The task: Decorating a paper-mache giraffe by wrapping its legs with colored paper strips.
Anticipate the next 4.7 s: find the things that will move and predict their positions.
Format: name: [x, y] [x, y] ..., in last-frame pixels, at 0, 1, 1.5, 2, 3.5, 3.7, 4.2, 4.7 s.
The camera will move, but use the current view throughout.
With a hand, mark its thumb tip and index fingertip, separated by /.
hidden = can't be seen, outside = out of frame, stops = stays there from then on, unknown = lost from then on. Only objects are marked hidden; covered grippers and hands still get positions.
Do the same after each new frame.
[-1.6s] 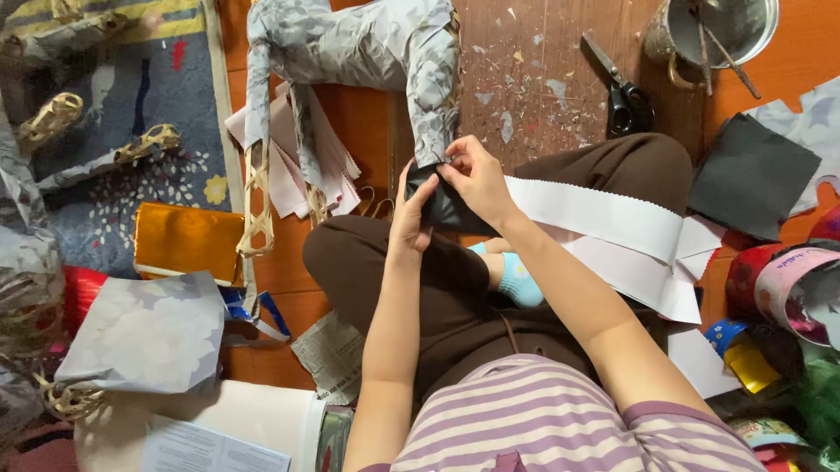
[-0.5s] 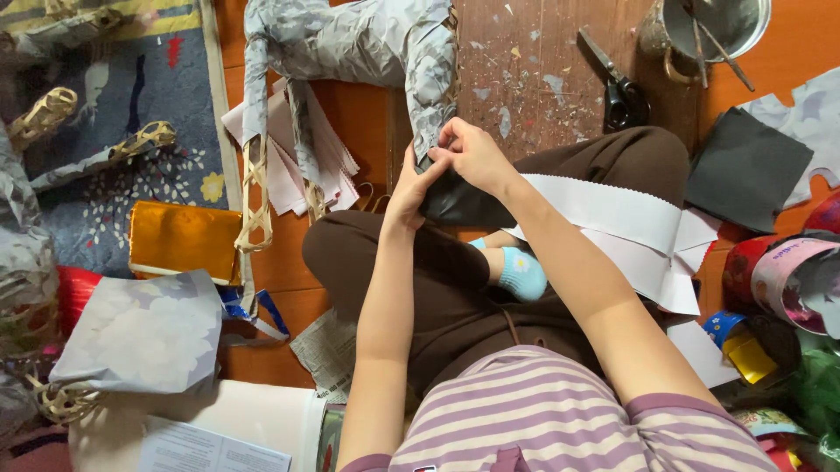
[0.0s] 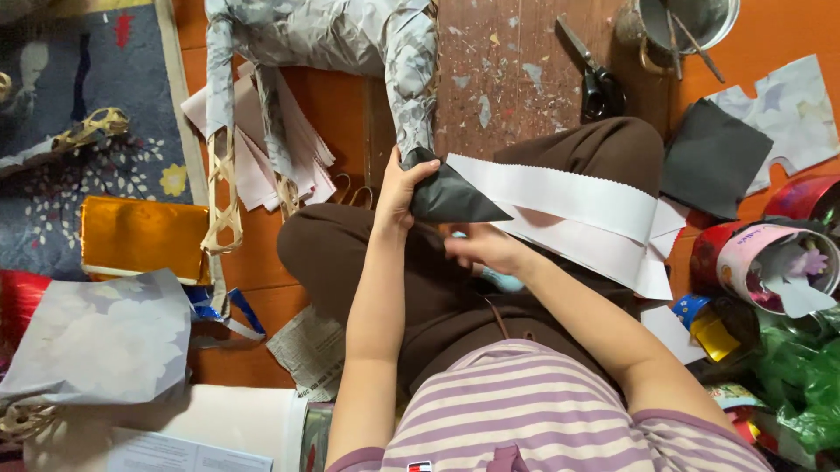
paper-mache giraffe with bamboo frame: [335, 29] [337, 34] [328, 34] [319, 30] [315, 69] [318, 62] [320, 35] [344, 22]
black paper square: [449, 194] [423, 187] [416, 195] [408, 196] [419, 213] [423, 209] [433, 176] [448, 187]
red paper strip with white back: [558, 193] [558, 193] [558, 193] [577, 194] outside [633, 13] [599, 37] [517, 143]
left hand: [435, 163]/[420, 138] [429, 158]/[421, 137] [417, 155]/[417, 145] [402, 154]/[407, 158] [415, 164]/[416, 166] [417, 160]/[419, 163] [421, 129]/[428, 135] [410, 136]/[439, 129]
right hand: [448, 245]/[442, 235] [430, 162]/[433, 149] [420, 222]/[420, 167] [481, 184]/[481, 148] outside outside [582, 22]/outside [448, 169]/[430, 148]

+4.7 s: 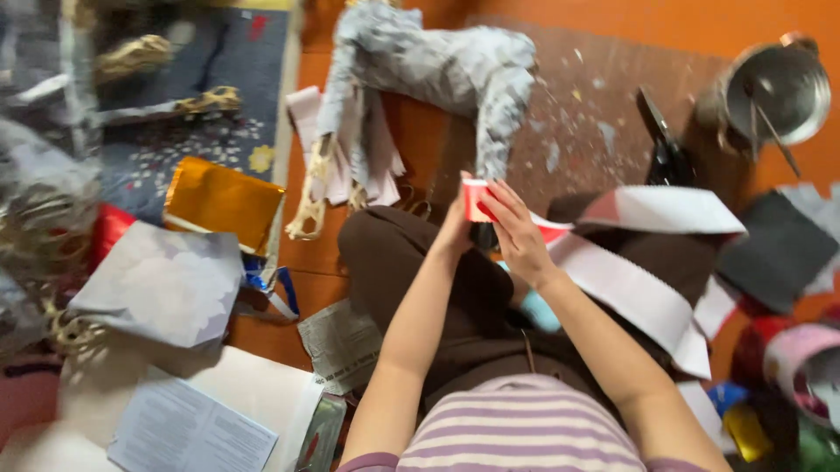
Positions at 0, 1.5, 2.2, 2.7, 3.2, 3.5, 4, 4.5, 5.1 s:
paper-mache giraffe with bamboo frame: [440, 66] [457, 71] [464, 69] [457, 60] [459, 66] [451, 63] stops
black paper square: [483, 233] [483, 227] [491, 238] [496, 233] [498, 245] [493, 243] [489, 243] [493, 238] [485, 236]
red paper strip with white back: [577, 220] [610, 202] [616, 199] [610, 215] [503, 211] [491, 206] [482, 202] [480, 194] [431, 110]
left hand: [464, 178]/[491, 179] [468, 194]/[457, 181] [503, 211]/[490, 190] [501, 205]/[488, 183] [449, 203]/[404, 181] [468, 223]/[472, 226] [473, 224]/[475, 210] [480, 213]/[472, 197] [495, 145]/[480, 103]
right hand: [494, 218]/[483, 195] [506, 206]/[502, 202] [514, 219]/[505, 232] [480, 185]/[476, 193] [492, 183]/[483, 190] [492, 176]/[481, 191] [492, 176]/[477, 197] [494, 170]/[472, 187] [471, 204]/[494, 170]

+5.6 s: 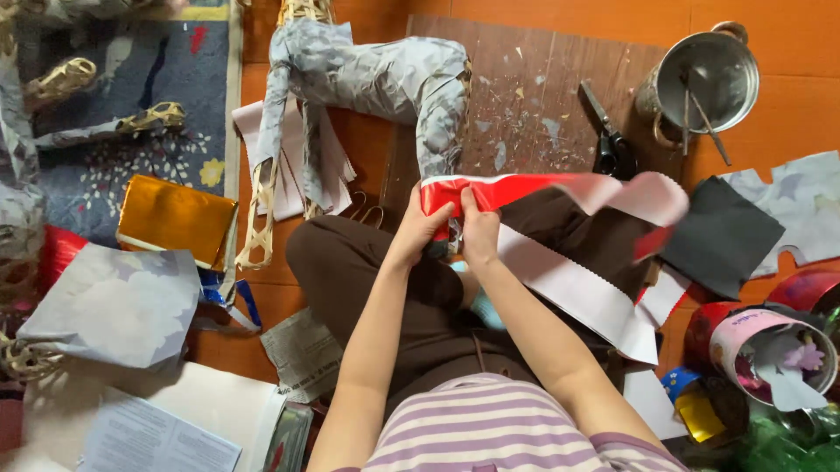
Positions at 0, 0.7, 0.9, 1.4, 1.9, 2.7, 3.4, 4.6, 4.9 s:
paper-mache giraffe with bamboo frame: [378, 76] [380, 85] [376, 79] [382, 88] [360, 98] [369, 110] [377, 102] [375, 110] [361, 108]
black paper square: [438, 248] [446, 249] [449, 249] [441, 260] [441, 261] [456, 246] [461, 248] [475, 247] [454, 258]
red paper strip with white back: [538, 189] [552, 197] [451, 201] [434, 201] [429, 214] [535, 162] [530, 163] [447, 126] [477, 149]
left hand: [451, 203]/[429, 176] [452, 211]/[432, 182] [466, 220]/[441, 179] [374, 176]/[329, 159] [413, 207]/[416, 225] [454, 181]/[403, 161] [473, 188]/[450, 168] [467, 138]/[456, 103] [454, 158]/[403, 122]
right hand: [467, 190]/[459, 188] [443, 198]/[451, 202] [428, 173]/[431, 190] [432, 187]/[430, 195] [422, 195]/[417, 198] [483, 163]/[477, 158] [660, 144]/[684, 132] [477, 157]/[486, 130] [491, 145]/[488, 136]

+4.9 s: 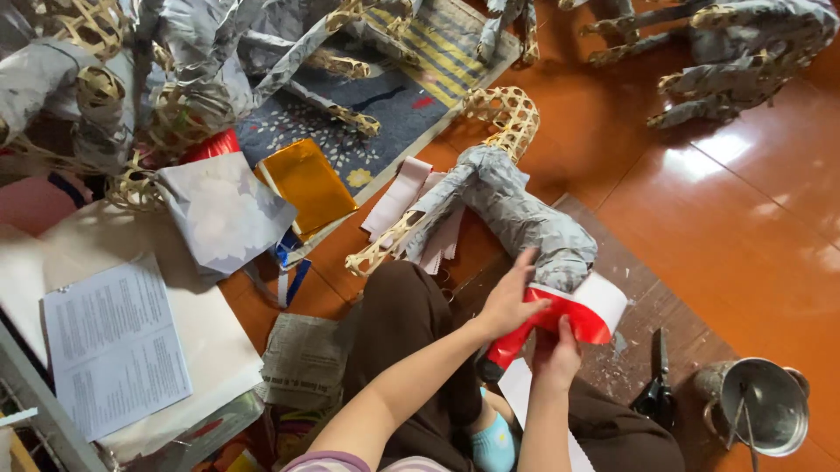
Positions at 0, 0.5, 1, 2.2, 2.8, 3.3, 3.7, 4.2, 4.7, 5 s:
paper-mache giraffe with bamboo frame: [522, 219] [522, 226] [534, 222] [550, 231] [554, 233] [550, 234] [549, 230] [535, 230] [546, 236] [542, 238]
black paper square: [488, 371] [491, 384] [483, 380] [486, 375] [489, 379] [484, 382] [484, 386] [462, 388] [474, 383] [472, 383]
red paper strip with white back: [562, 312] [577, 333] [554, 325] [539, 329] [532, 332] [537, 330] [527, 338] [514, 340] [511, 344] [506, 348]
thin glue stick: [735, 422] [735, 422] [735, 422] [735, 422] [735, 422] [735, 422] [735, 422] [735, 422] [754, 442] [748, 459]
left hand: [551, 305]/[542, 252] [546, 322]/[548, 319] [543, 323]/[542, 321] [542, 338]/[533, 294] [549, 340]/[535, 286] [543, 341]/[530, 289] [546, 345]/[535, 289] [545, 285]/[540, 240] [544, 295]/[549, 268] [548, 290]/[558, 278]
right hand: [566, 319]/[567, 311] [632, 353]/[635, 344] [631, 345]/[633, 337] [580, 302]/[582, 303] [557, 319]/[556, 322] [568, 326]/[576, 320] [555, 303]/[531, 308] [546, 312]/[518, 305] [708, 460]/[722, 459] [710, 465]/[715, 467]

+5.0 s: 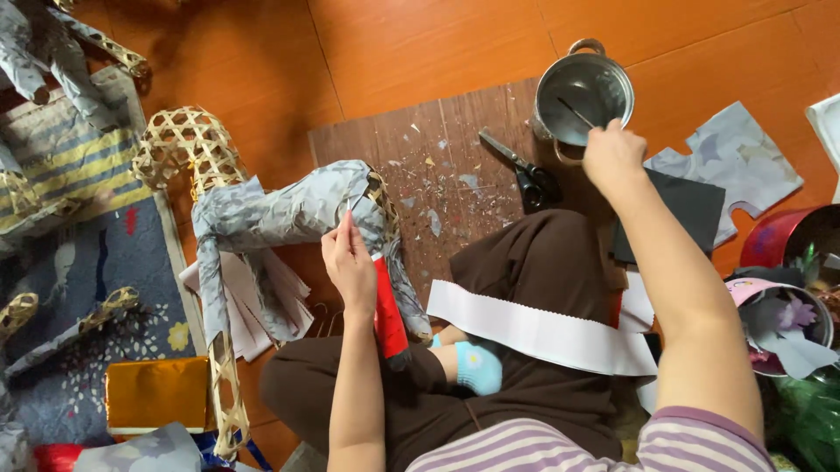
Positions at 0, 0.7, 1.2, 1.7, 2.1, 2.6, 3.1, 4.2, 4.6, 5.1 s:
paper-mache giraffe with bamboo frame: [291, 212] [322, 188] [320, 194] [322, 195] [305, 192] [299, 198] [298, 191] [298, 196] [310, 189] [320, 83]
black paper square: [398, 361] [430, 344] [434, 347] [429, 352] [419, 349] [411, 357] [411, 348] [409, 349] [400, 336] [481, 177]
red paper strip with white back: [387, 304] [420, 273] [425, 274] [420, 282] [405, 281] [396, 274] [393, 255] [386, 250] [386, 243] [423, 100]
thin glue stick: [597, 128] [493, 193] [412, 244] [405, 219] [498, 178] [601, 132] stops
left hand: [354, 230]/[347, 212] [366, 235]/[349, 206] [374, 251]/[352, 209] [373, 256]/[354, 212] [366, 250]/[346, 208] [318, 244]/[334, 211] [380, 263]/[341, 246] [382, 277]/[356, 260] [238, 377]/[218, 370] [317, 277]/[300, 259]
right hand: [597, 147]/[602, 141] [501, 242]/[486, 233] [449, 262]/[431, 251] [448, 244]/[430, 231] [518, 232]/[497, 212] [458, 217]/[465, 210] [388, 202]/[394, 202] [414, 163]/[418, 153] [389, 319]/[396, 278] [525, 193]/[523, 178]

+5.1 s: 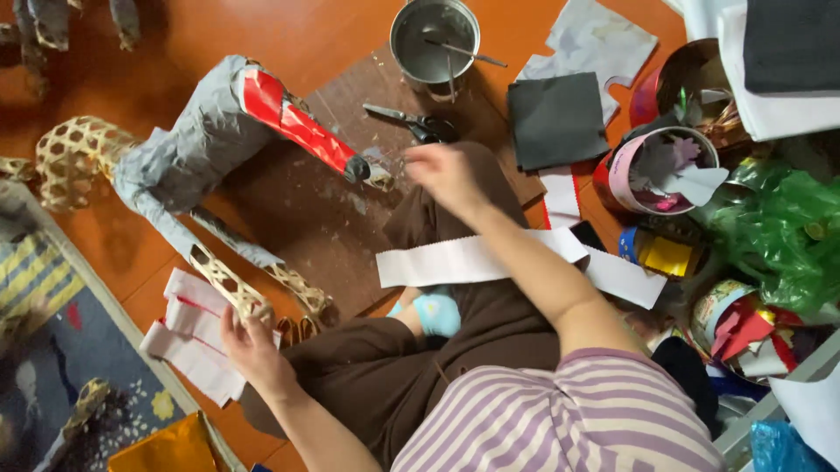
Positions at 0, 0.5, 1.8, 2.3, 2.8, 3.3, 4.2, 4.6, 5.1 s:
paper-mache giraffe with bamboo frame: [197, 142] [222, 127] [233, 169] stops
black paper square: [357, 169] [389, 156] [383, 192] stops
red paper strip with white back: [291, 121] [323, 110] [328, 141] stops
black paper square: [558, 121] [558, 121] [553, 147] [407, 304] [353, 335] [303, 358] [264, 362] [278, 348] [288, 346]
left hand: [247, 317]/[229, 306] [306, 305]/[304, 294] [329, 305]/[327, 296] [413, 336]/[393, 301] [330, 363]/[325, 349] [297, 374]/[306, 350] [278, 346]/[274, 339] [271, 320]/[263, 317] [295, 322]/[248, 314]
right hand: [412, 167]/[406, 155] [541, 174]/[559, 162] [545, 176]/[558, 182] [427, 315]/[416, 313] [378, 290]/[370, 286] [331, 305]/[301, 279] [284, 322]/[292, 321] [278, 322]/[288, 323] [313, 285]/[310, 292]

